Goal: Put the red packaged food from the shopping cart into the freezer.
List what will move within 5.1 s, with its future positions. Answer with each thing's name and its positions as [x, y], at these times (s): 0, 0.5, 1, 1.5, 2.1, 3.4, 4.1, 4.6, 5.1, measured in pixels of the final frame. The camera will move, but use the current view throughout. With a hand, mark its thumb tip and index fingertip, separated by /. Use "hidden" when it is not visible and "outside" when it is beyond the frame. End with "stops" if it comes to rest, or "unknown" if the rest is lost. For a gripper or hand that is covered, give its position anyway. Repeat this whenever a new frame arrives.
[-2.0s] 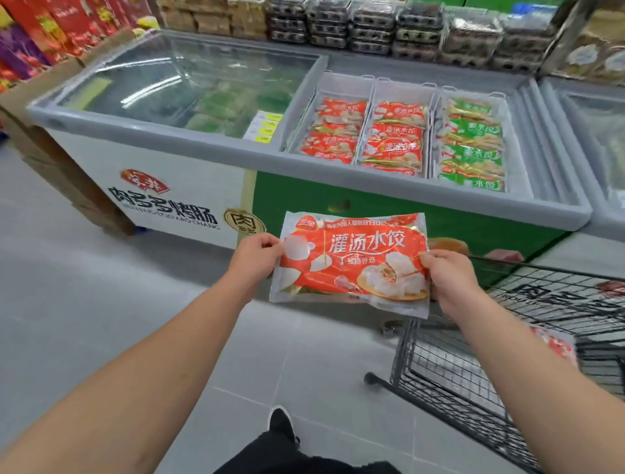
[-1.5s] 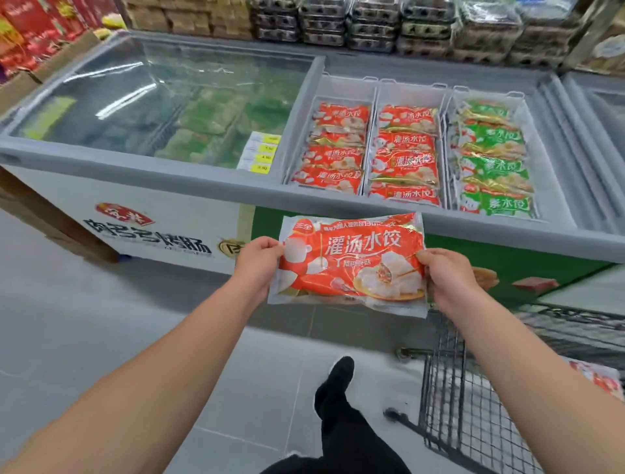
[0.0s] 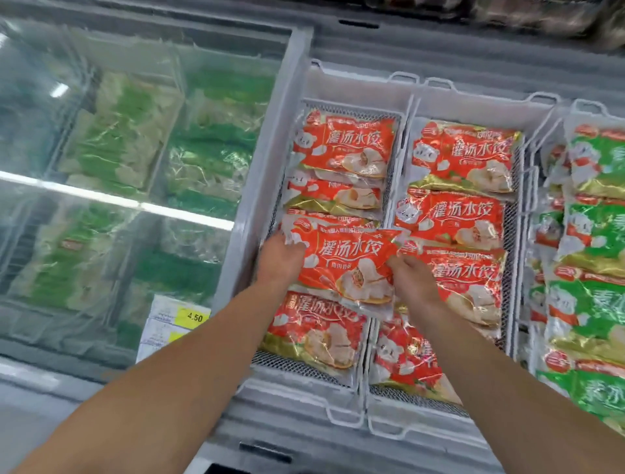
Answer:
red dumpling bag: [342, 260] [325, 247] [325, 235] stops
left hand: [300, 246]/[304, 243] [311, 254]/[306, 247] [298, 353]/[295, 321] outside outside outside outside outside outside
right hand: [390, 257]/[384, 271] [364, 257]/[366, 252] [362, 383]/[377, 355] outside outside outside outside outside outside

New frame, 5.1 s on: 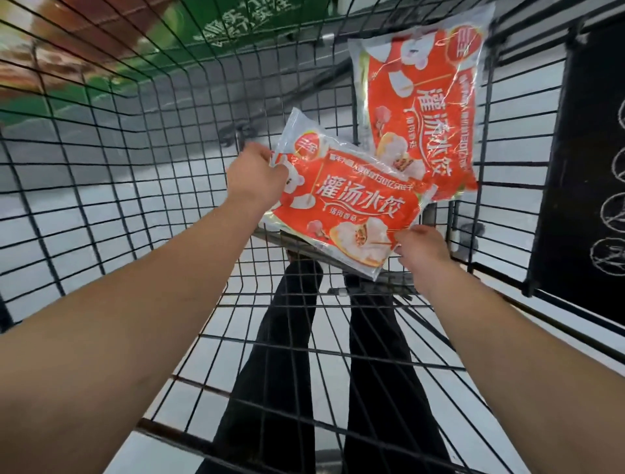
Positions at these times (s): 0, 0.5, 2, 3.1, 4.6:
red dumpling bag: [350, 198] [342, 199] hidden hidden outside
left hand: [276, 162]/[270, 154] [272, 173]/[262, 178] unknown

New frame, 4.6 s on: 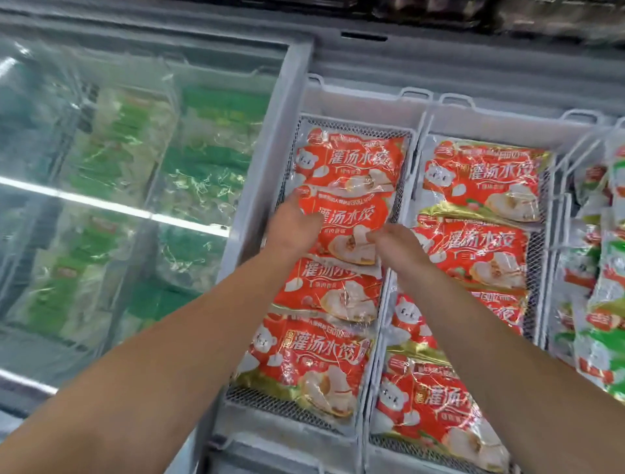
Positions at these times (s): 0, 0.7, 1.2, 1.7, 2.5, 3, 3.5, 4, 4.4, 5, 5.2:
left hand: [318, 214]/[313, 200] [288, 413]/[289, 357] outside outside outside outside outside outside outside outside outside
right hand: [369, 236]/[365, 237] [361, 416]/[387, 370] outside outside outside outside outside outside outside outside outside

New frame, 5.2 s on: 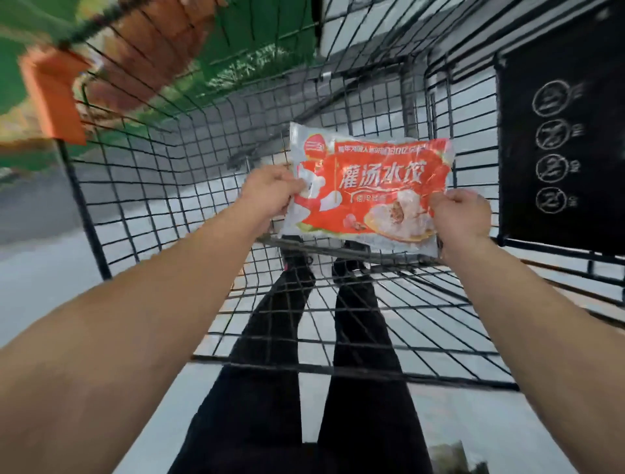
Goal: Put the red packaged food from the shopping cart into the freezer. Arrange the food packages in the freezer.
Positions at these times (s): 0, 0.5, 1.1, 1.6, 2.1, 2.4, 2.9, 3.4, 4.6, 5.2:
red dumpling bag: [369, 189] [293, 210] [113, 408] outside outside outside outside outside outside outside
left hand: [306, 188]/[299, 190] [125, 269]/[102, 294] outside unknown
right hand: [436, 197]/[428, 209] [436, 216]/[429, 240] outside unknown

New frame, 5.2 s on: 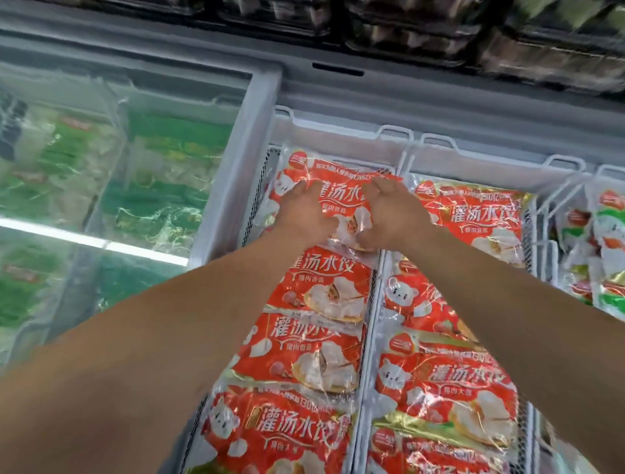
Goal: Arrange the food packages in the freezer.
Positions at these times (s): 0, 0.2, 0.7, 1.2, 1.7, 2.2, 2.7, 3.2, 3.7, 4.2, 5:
red dumpling bag: [334, 200] [332, 196] [323, 195] [324, 191] [321, 200] stops
left hand: [336, 221]/[318, 184] [332, 223]/[327, 170] [329, 209]/[301, 160] [321, 218]/[300, 180] [313, 302]/[287, 255] [301, 299]/[278, 263] [284, 376]/[264, 333] [277, 441]/[247, 395] outside/[244, 416] [273, 472]/[266, 408] outside/[429, 457]
right hand: [356, 236]/[365, 182] [347, 243]/[356, 175] [338, 236]/[345, 165] [335, 235]/[342, 180] [335, 320]/[333, 265] [337, 321]/[334, 273] [320, 402]/[306, 356] [302, 471]/[302, 413] outside/[288, 439] outside/[301, 431] outside/[467, 463]

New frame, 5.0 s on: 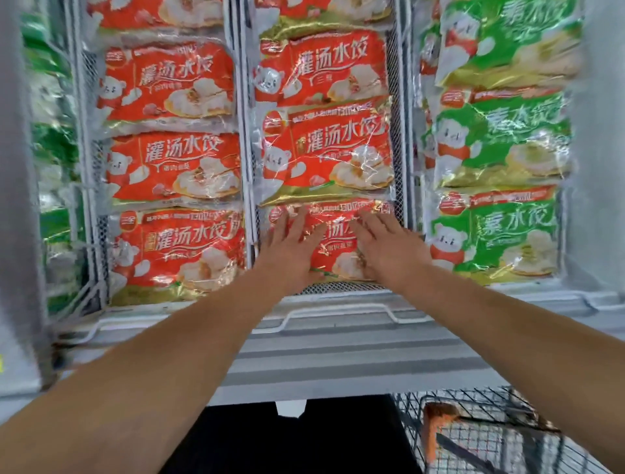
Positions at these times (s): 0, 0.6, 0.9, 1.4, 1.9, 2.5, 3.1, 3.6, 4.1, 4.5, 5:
left hand: [324, 276]/[323, 220] [317, 261]/[314, 201] [314, 267]/[315, 207] [321, 266]/[312, 212] [316, 175]/[300, 109] [321, 187]/[303, 112] [305, 87]/[288, 29] [302, 82]/[292, 35] [308, 14]/outside [305, 12]/outside outside
right hand: [366, 269]/[352, 211] [365, 260]/[362, 203] [364, 269]/[360, 213] [367, 269]/[364, 217] [348, 175]/[349, 104] [348, 176]/[347, 107] [349, 90]/[348, 40] [346, 93]/[351, 60] [338, 22]/outside [339, 19]/outside outside

